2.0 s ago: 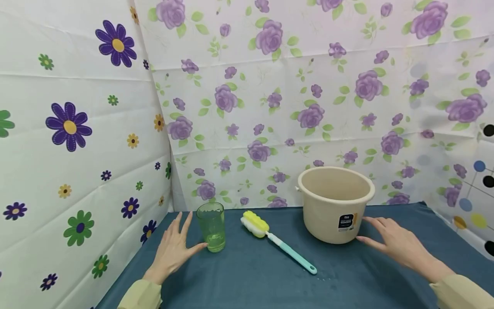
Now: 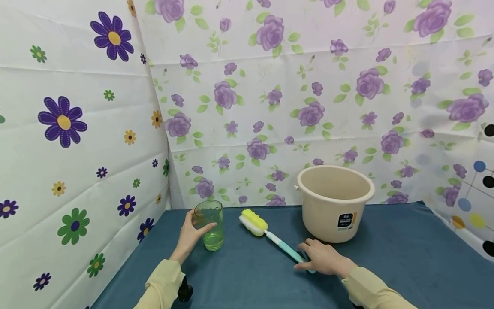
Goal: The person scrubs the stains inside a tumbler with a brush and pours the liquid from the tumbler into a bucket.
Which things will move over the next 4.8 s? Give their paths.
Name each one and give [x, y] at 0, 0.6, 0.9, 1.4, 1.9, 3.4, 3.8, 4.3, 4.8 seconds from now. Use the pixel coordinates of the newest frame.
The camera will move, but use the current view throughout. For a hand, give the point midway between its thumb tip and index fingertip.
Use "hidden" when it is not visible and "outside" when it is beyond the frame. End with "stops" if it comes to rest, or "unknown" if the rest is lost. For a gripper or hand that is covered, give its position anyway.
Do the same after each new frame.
green translucent tumbler: [211, 226] [211, 226] [211, 226] [211, 227] [215, 234] [243, 252] [249, 249] [254, 244] [251, 248]
sponge brush with teal handle: [276, 240] [276, 239] [276, 232] [276, 227] [279, 226] [323, 222] [330, 220] [337, 211] [335, 209]
left hand: [206, 215] [206, 214] [206, 214] [206, 215] [210, 221] [237, 237] [243, 232] [249, 229] [252, 232]
right hand: [291, 256] [292, 253] [292, 241] [290, 232] [293, 229] [347, 221] [356, 219] [366, 211] [367, 208]

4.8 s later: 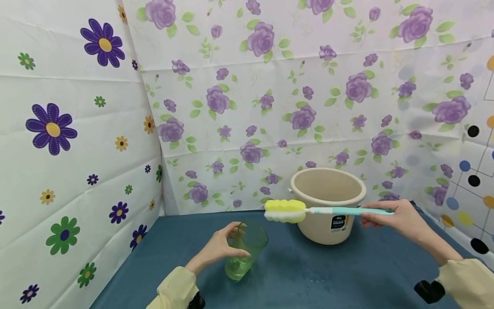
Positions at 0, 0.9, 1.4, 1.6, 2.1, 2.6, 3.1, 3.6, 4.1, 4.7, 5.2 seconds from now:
green translucent tumbler: [245, 251] [252, 254] [251, 254] [252, 253] stops
sponge brush with teal handle: [327, 210] [305, 233] [301, 232] [298, 232] [296, 234] [293, 237] [286, 239] [282, 243] [282, 240] [282, 238] [286, 240]
left hand: [246, 235] [256, 239] [257, 238] [257, 238] [258, 238] [259, 239] stops
right hand: [358, 209] [334, 223] [330, 222] [325, 222] [323, 223] [319, 225] [312, 227] [305, 231] [303, 229] [305, 224] [310, 226]

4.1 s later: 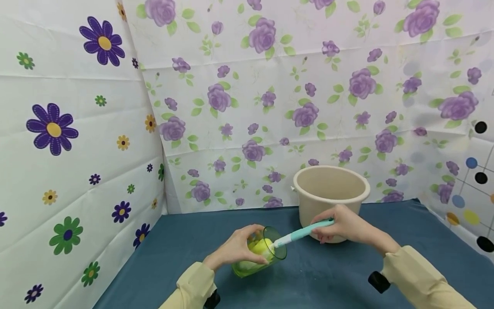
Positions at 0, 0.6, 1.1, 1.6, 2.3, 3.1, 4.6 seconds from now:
sponge brush with teal handle: [285, 239] [285, 237] [289, 239] [290, 239] [297, 242] [298, 239] [291, 246]
right hand: [307, 228] [308, 223] [313, 225] [316, 223] [323, 227] [325, 227] [319, 234]

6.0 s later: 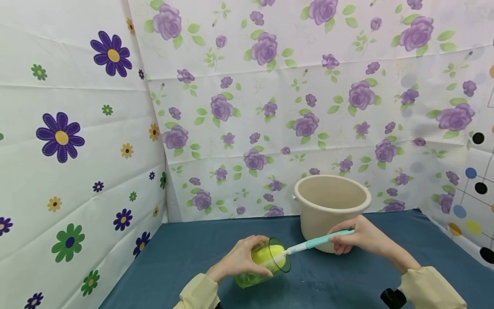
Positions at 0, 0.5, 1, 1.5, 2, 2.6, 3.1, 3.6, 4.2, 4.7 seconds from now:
sponge brush with teal handle: [298, 248] [292, 255] [294, 250] [293, 256] [296, 248] [293, 255] [298, 248] [294, 252] [290, 255] [297, 246]

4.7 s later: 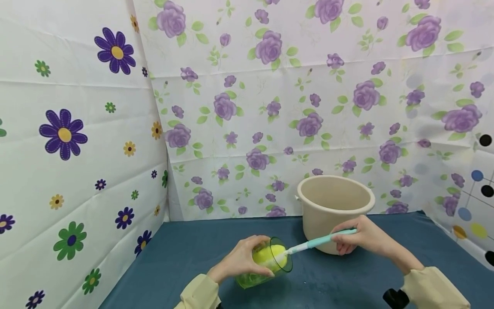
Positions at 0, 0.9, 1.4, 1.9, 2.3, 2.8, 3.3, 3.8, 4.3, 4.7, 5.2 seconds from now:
sponge brush with teal handle: [300, 247] [293, 253] [295, 257] [299, 249] [302, 252] [303, 246] [301, 253] [297, 251] [296, 253] [293, 258] [295, 250]
right hand: [327, 235] [319, 240] [323, 242] [326, 236] [330, 237] [330, 233] [328, 239] [324, 239] [325, 242] [320, 246] [321, 238]

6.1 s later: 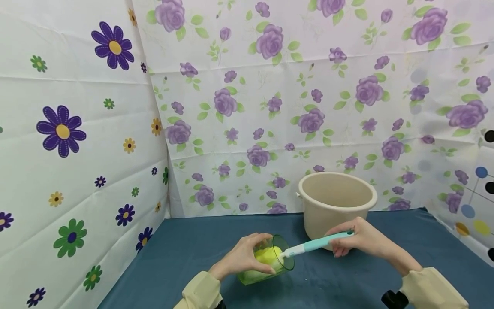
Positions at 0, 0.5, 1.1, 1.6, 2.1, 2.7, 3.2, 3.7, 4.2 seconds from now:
sponge brush with teal handle: [296, 250] [300, 249] [294, 250] [299, 249] [302, 244] [308, 246] [310, 239] [313, 244] [307, 241]
right hand: [324, 236] [326, 236] [322, 238] [326, 236] [328, 231] [335, 232] [337, 226] [340, 228] [334, 227]

